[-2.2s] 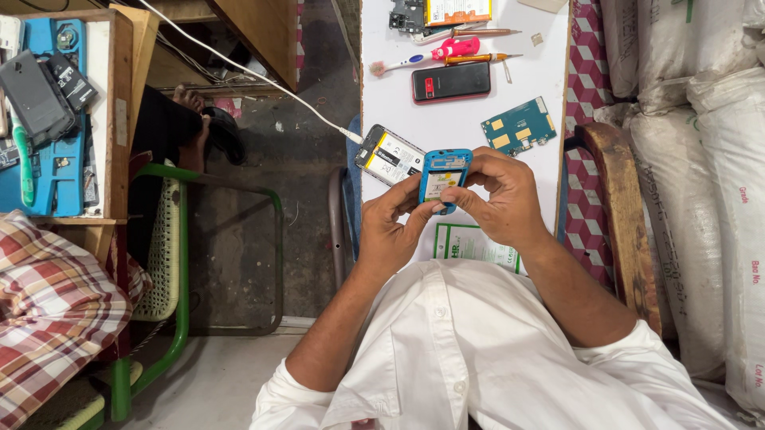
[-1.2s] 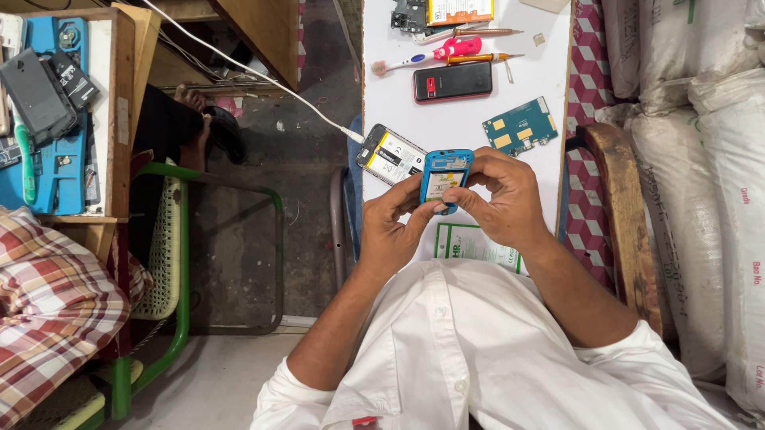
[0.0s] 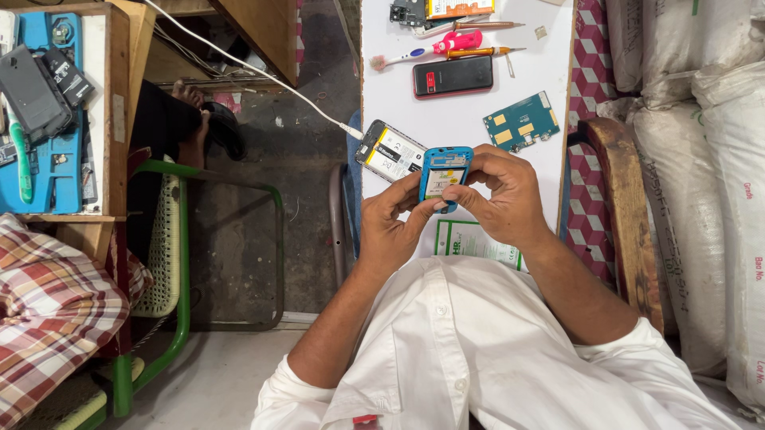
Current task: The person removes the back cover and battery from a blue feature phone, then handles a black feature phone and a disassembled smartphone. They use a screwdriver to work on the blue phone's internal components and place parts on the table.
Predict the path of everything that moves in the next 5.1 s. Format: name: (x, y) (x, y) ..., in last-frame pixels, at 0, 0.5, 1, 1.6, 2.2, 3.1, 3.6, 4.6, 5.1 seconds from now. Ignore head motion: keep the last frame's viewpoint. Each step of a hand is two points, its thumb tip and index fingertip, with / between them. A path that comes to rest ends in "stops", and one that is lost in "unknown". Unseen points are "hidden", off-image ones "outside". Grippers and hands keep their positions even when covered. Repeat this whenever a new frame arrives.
blue and black feature phone: (446, 178) (445, 179) (441, 180) (434, 178) (435, 181) (511, 180) (505, 176) (499, 186) (502, 185)
left hand: (441, 202)/(433, 172) (441, 202)/(433, 173) (439, 200)/(433, 179) (434, 195)/(427, 178) (434, 197)/(430, 185) (480, 205)/(481, 186) (467, 199)/(472, 192) (481, 211)/(487, 198) (482, 210)/(488, 196)
right hand: (448, 191)/(447, 172) (447, 191)/(446, 172) (445, 190)/(442, 178) (446, 200)/(447, 145) (438, 196)/(422, 153) (546, 179)/(479, 152) (540, 182)/(475, 151) (515, 190)/(466, 161) (516, 189)/(466, 161)

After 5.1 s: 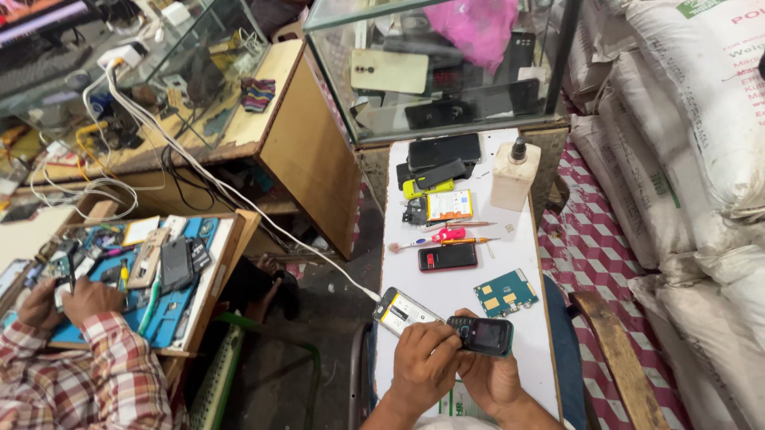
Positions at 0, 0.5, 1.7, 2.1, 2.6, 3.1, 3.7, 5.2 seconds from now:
blue and black feature phone: (478, 334) (472, 328) (479, 334) (485, 343) (490, 347) (489, 346) (482, 343) (479, 340)

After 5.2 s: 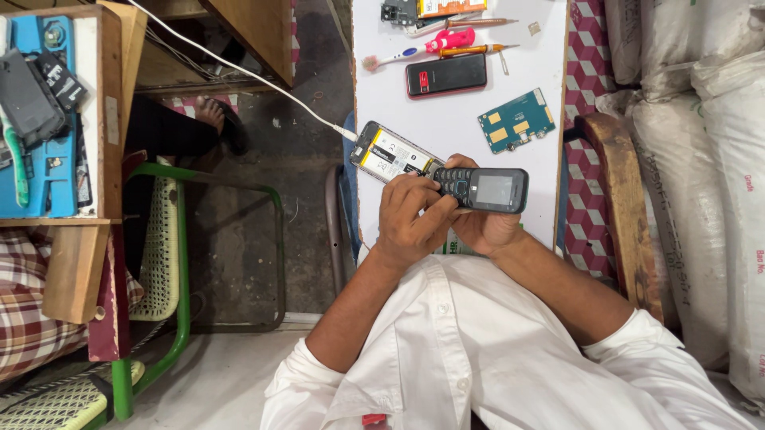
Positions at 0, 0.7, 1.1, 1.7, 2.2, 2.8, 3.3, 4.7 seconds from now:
right hand: (499, 191)/(452, 165) (490, 188)/(445, 161) (492, 187)/(448, 160) (488, 188)/(444, 163) (488, 183)/(446, 158) (487, 182)/(445, 159) stops

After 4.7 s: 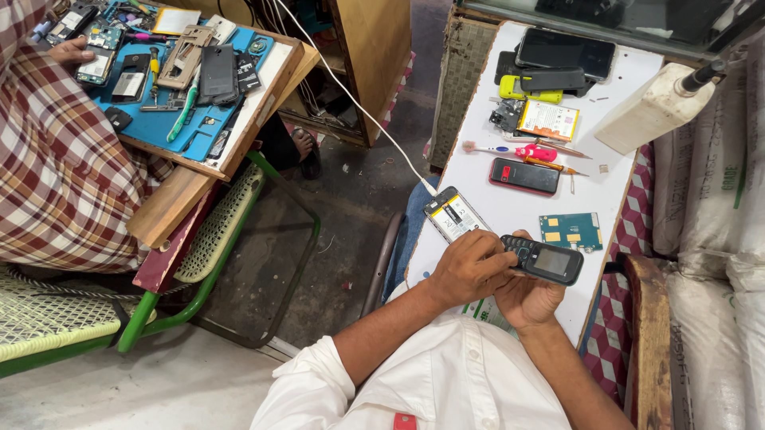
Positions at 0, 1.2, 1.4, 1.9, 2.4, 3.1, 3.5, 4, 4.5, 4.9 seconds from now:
left hand: (513, 272)/(513, 257) (516, 275)/(514, 257) (515, 274)/(515, 255) (512, 273)/(516, 257) (513, 273)/(515, 256) (515, 274)/(517, 255) (518, 274)/(518, 254) (522, 274)/(520, 250) (521, 279)/(522, 265) (526, 280)/(526, 270)
right hand: (551, 261)/(516, 236) (549, 266)/(518, 238) (548, 267)/(517, 236) (551, 268)/(518, 236) (550, 267)/(518, 236) (548, 266)/(517, 238) (546, 264)/(517, 236) (549, 262)/(519, 234) (562, 273)/(521, 242) (565, 282)/(521, 245)

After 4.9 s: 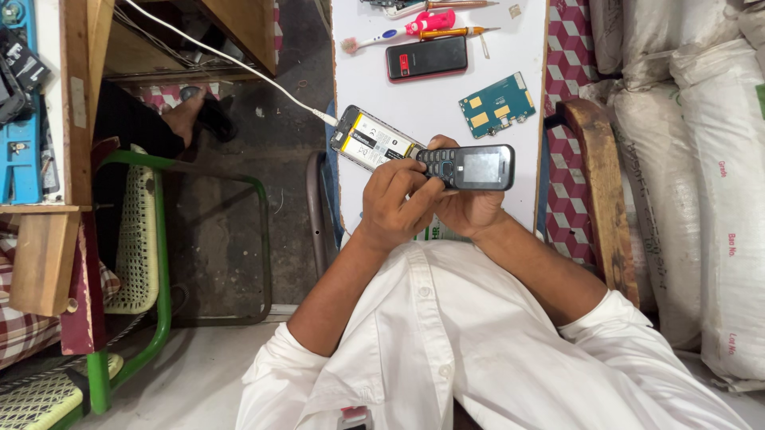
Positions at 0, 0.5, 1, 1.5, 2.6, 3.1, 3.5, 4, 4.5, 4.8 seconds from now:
blue and black feature phone: (464, 167) (498, 204) (475, 214) (437, 235) (393, 178) (406, 180) stops
left hand: (445, 186)/(439, 178) (474, 234)/(454, 187) (463, 230)/(467, 184) (434, 239)/(444, 214) (393, 169)/(384, 173) (410, 173)/(392, 174) (415, 175)/(397, 175) stops
right hand: (485, 174)/(433, 144) (466, 224)/(453, 194) (435, 220)/(415, 211) (431, 233)/(392, 230) (419, 202)/(405, 193) (428, 202)/(405, 186) (432, 200)/(410, 179) (433, 191)/(411, 175) stops

